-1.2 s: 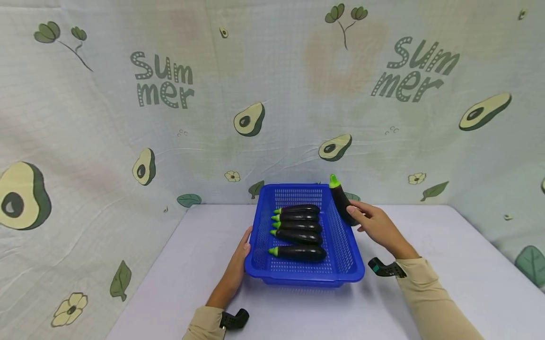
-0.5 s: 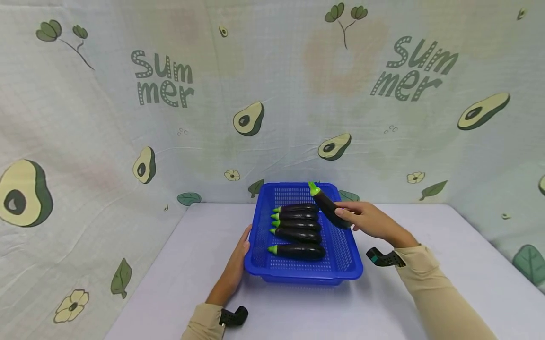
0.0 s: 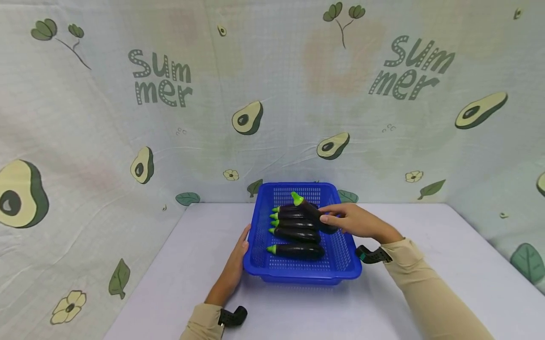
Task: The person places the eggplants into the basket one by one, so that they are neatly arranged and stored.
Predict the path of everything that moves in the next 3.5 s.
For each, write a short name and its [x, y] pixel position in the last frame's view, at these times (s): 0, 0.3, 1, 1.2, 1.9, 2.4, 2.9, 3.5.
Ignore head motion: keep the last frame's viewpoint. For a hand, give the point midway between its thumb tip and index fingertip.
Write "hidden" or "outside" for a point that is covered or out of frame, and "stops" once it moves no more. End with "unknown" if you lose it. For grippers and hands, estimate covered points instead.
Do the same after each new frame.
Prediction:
dark purple eggplant with green stem: [314, 214] [307, 219] [301, 226] [300, 230] [299, 237] [299, 263] stops
right hand: [323, 218] [316, 223] [311, 229] [310, 234] [310, 241] [312, 232] [331, 217] [348, 215]

